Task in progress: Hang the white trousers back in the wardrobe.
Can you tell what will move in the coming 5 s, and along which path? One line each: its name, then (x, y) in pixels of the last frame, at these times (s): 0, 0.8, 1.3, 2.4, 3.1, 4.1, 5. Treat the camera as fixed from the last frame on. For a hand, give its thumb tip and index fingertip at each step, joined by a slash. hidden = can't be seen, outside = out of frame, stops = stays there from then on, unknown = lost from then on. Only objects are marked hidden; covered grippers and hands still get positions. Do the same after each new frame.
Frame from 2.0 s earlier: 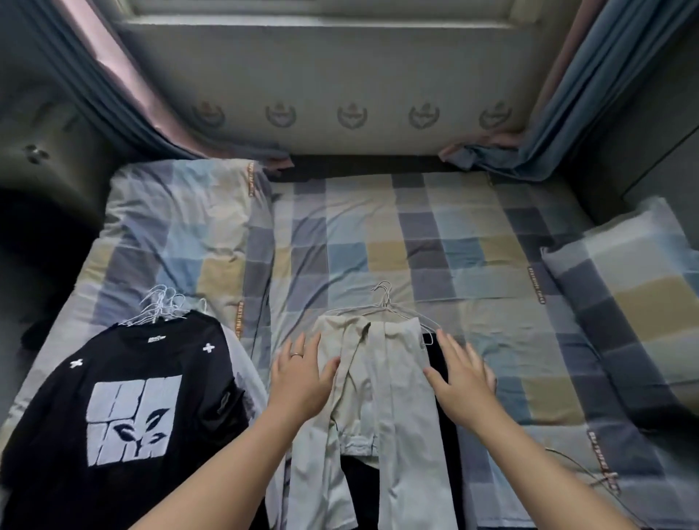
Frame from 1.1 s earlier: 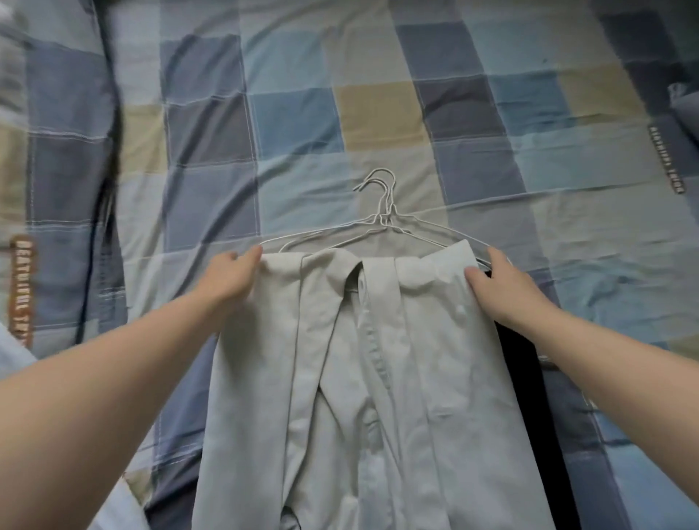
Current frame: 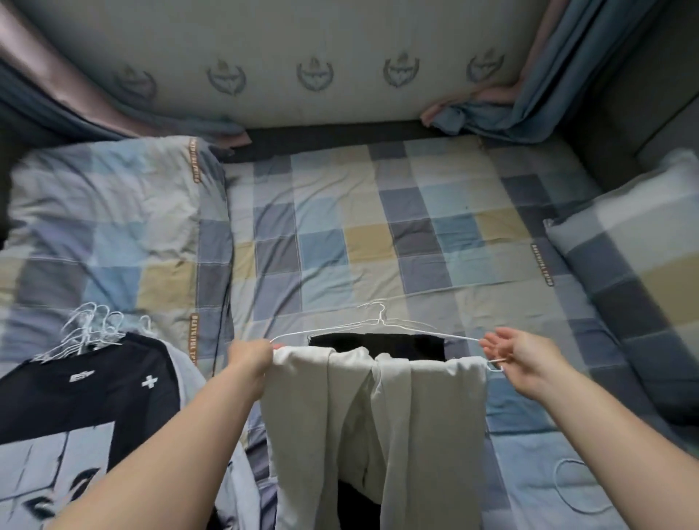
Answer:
left hand: (273, 354)/(281, 347) (286, 373)/(283, 363) (249, 309)/(253, 307) unknown
right hand: (500, 357)/(494, 335) (459, 356)/(447, 344) (500, 291)/(497, 302) unknown

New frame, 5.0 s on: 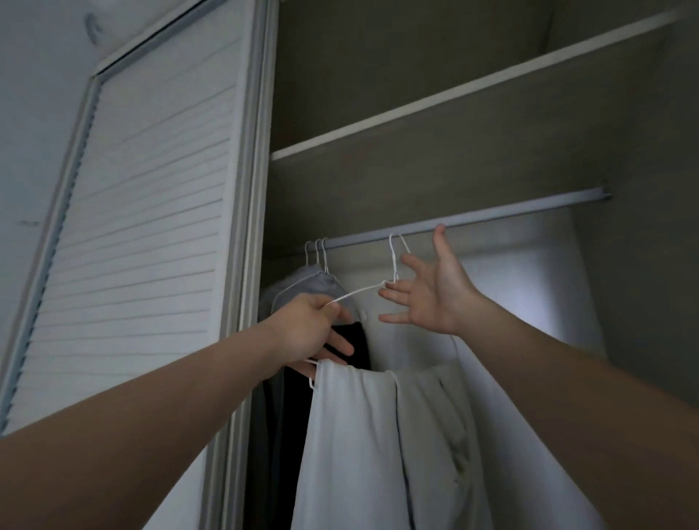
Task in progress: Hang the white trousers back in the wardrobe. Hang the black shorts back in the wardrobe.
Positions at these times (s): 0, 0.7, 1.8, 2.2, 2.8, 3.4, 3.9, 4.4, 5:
white trousers on a wire hanger: (391, 443) (387, 355) (359, 360) (324, 364) (309, 380) (346, 414) hidden hidden hidden
left hand: (335, 300)/(351, 317) (363, 262)/(366, 270) (330, 284)/(342, 275) (296, 295)/(307, 281) (276, 310)/(280, 289) (225, 322)/(218, 271) unknown
right hand: (435, 220)/(396, 254) (420, 213)/(389, 233) (359, 294)/(370, 265) (327, 295)/(330, 275) (313, 299)/(318, 275) (263, 292)/(272, 243) unknown

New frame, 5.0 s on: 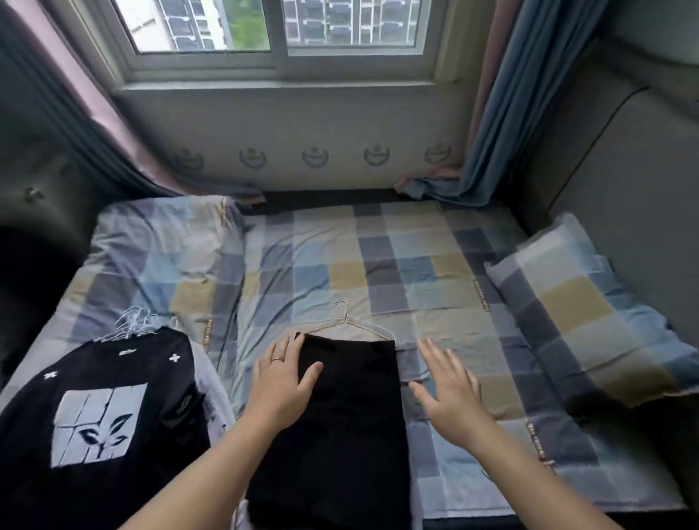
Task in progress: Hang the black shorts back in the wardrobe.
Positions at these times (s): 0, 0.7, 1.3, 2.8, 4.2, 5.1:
black shorts on a wire hanger: (336, 432) (336, 432) (345, 408) (342, 252) hidden hidden
left hand: (316, 360)/(301, 330) (299, 344)/(291, 337) (308, 321)/(297, 328) (239, 141)/(236, 151) unknown
right hand: (411, 380)/(418, 336) (369, 360)/(377, 340) (384, 336)/(391, 340) (468, 214)/(458, 221) unknown

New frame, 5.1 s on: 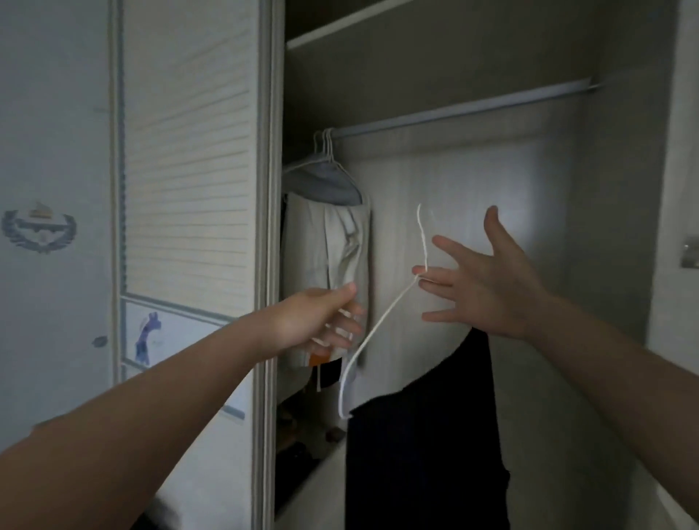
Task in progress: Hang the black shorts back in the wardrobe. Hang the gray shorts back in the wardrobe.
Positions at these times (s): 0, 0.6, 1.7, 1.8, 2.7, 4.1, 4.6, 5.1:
black shorts on a wire hanger: (431, 454) (378, 323) (378, 221) (374, 224) (350, 230) (356, 238) hidden hidden
left hand: (356, 281)/(363, 315) (332, 224)/(345, 225) (360, 160)/(361, 162) (358, 162)/(360, 165) (333, 172)/(340, 165) (283, 132)/(282, 101) outside unknown
right hand: (489, 205)/(427, 238) (428, 148)/(401, 184) (410, 107)/(394, 130) (406, 114)/(391, 137) (356, 181)/(365, 152) (302, 136)/(308, 104) outside unknown

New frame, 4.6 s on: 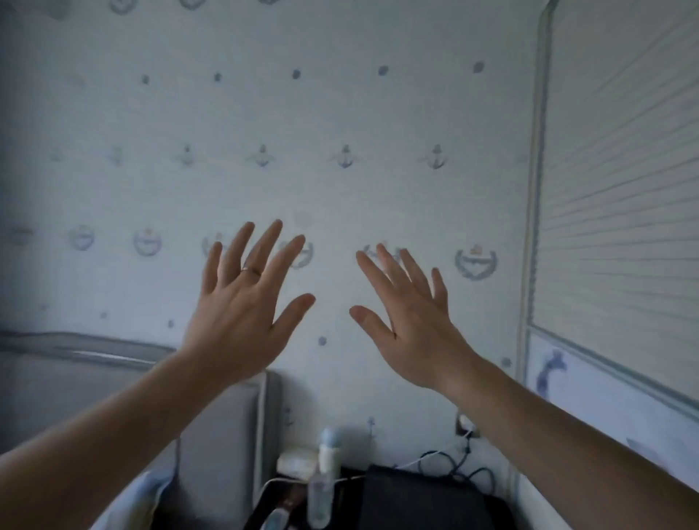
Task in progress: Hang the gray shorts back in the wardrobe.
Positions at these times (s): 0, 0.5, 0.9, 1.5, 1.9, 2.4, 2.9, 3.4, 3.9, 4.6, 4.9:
left hand: (310, 292)/(299, 236) outside outside outside unknown
right hand: (357, 304)/(362, 250) outside outside outside outside outside outside outside outside outside outside

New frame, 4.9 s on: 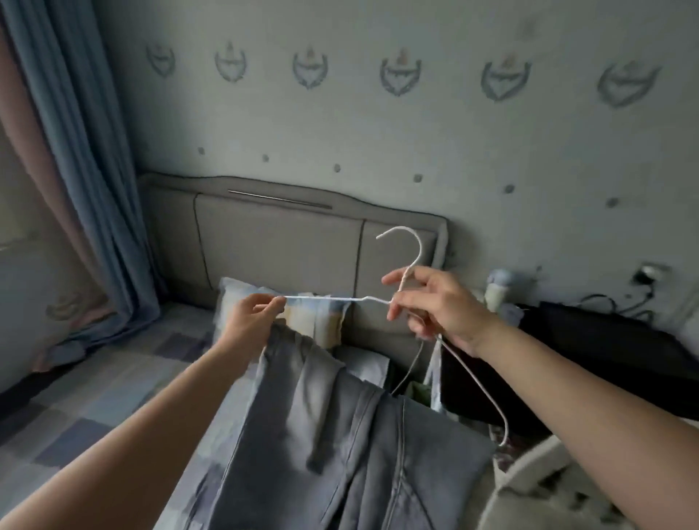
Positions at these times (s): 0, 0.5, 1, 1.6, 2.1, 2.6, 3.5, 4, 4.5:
gray shorts on a wire hanger: (349, 448) (586, 467) outside outside outside hidden hidden outside outside
left hand: (283, 299)/(284, 306) (615, 283)/(599, 276) outside unknown
right hand: (394, 293)/(383, 287) outside unknown

